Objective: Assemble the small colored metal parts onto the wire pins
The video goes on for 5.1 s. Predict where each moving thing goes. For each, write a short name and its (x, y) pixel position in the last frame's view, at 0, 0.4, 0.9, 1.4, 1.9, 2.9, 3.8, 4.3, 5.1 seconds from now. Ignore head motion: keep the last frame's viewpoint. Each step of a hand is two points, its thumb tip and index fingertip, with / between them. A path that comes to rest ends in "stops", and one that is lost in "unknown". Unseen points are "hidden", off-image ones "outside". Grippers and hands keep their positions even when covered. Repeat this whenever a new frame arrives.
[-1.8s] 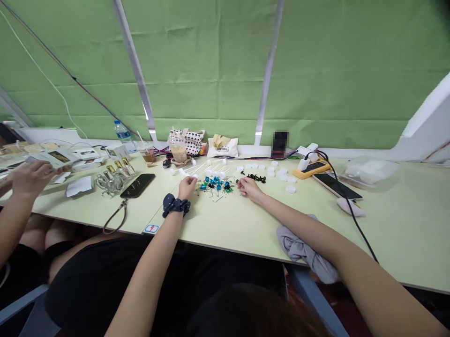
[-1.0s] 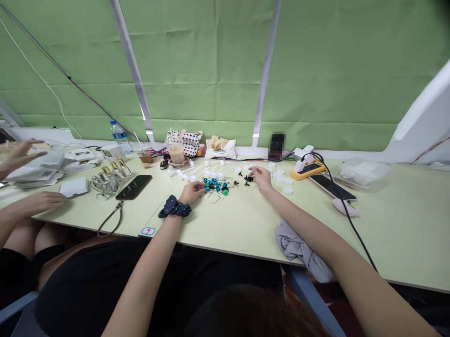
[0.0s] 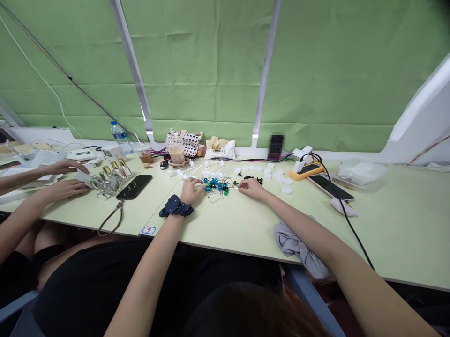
left hand: (205, 186)/(204, 184) (208, 190)/(208, 187) (206, 186)/(206, 184) (196, 184)/(196, 183) (198, 186)/(198, 184) (213, 187)/(216, 183) (216, 182)/(216, 181) (221, 187)/(220, 184) (221, 189)/(222, 184)
right hand: (239, 190)/(239, 190) (240, 190)/(238, 190) (243, 179)/(243, 183) (246, 180)/(244, 180) (231, 188)/(229, 186) (219, 190)/(219, 192) (222, 173)/(222, 174) (222, 172)/(225, 171) (222, 175)/(222, 177)

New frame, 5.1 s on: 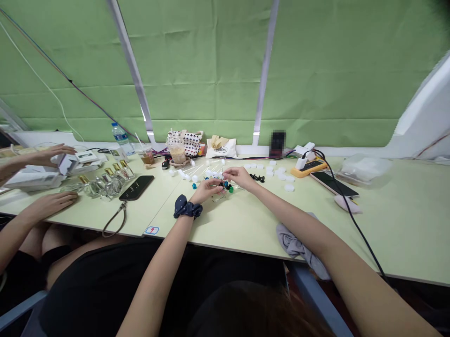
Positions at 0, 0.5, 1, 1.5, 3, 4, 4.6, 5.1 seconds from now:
wire pin with dark round head: (222, 183) (208, 176) (201, 180) (209, 197) (206, 202) stops
left hand: (223, 188)/(224, 183) (212, 180)/(211, 175) (205, 183)/(203, 178) (211, 200)/(210, 194) (210, 204)/(209, 199) stops
right hand: (224, 174)/(224, 176) (239, 187)/(239, 187) (241, 189)/(241, 188) (239, 188)/(240, 188) (232, 193)/(226, 192) (232, 192)/(225, 192) (226, 190)/(220, 190) (217, 199)/(209, 199)

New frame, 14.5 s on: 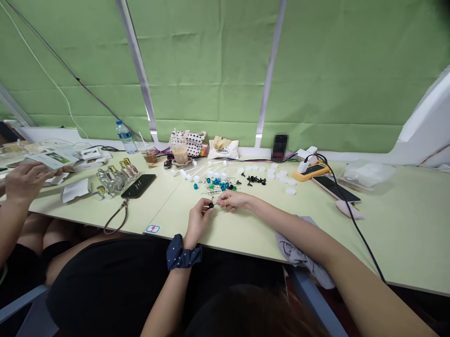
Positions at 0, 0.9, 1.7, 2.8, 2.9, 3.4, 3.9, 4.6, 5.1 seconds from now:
wire pin with dark round head: (211, 205) (209, 206) (199, 200) (200, 201) (202, 202) (206, 198) stops
thin silver wire pin: (217, 202) (216, 205) (233, 195) (243, 195) (243, 195) hidden hidden hidden hidden
left hand: (213, 209)/(212, 204) (210, 209)/(210, 205) (204, 202)/(201, 199) (206, 201)/(202, 200) (206, 201)/(202, 201) (206, 202)/(202, 197) (207, 203)/(203, 199) (208, 204)/(204, 200) (210, 204)/(205, 201)
right hand: (215, 205)/(223, 206) (215, 208)/(219, 210) (236, 197)/(236, 197) (250, 187)/(247, 185) (249, 185)/(245, 183) (219, 194)/(216, 191) (214, 199)/(214, 196) stops

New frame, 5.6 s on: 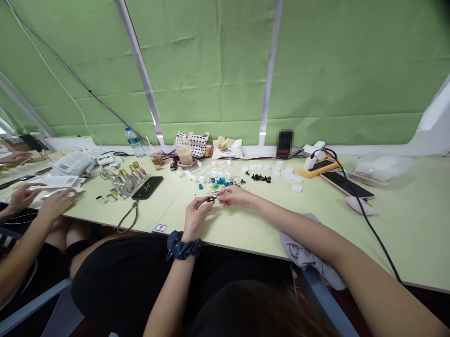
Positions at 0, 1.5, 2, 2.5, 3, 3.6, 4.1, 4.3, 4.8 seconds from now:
right hand: (216, 198)/(219, 198) (217, 197)/(215, 191) stops

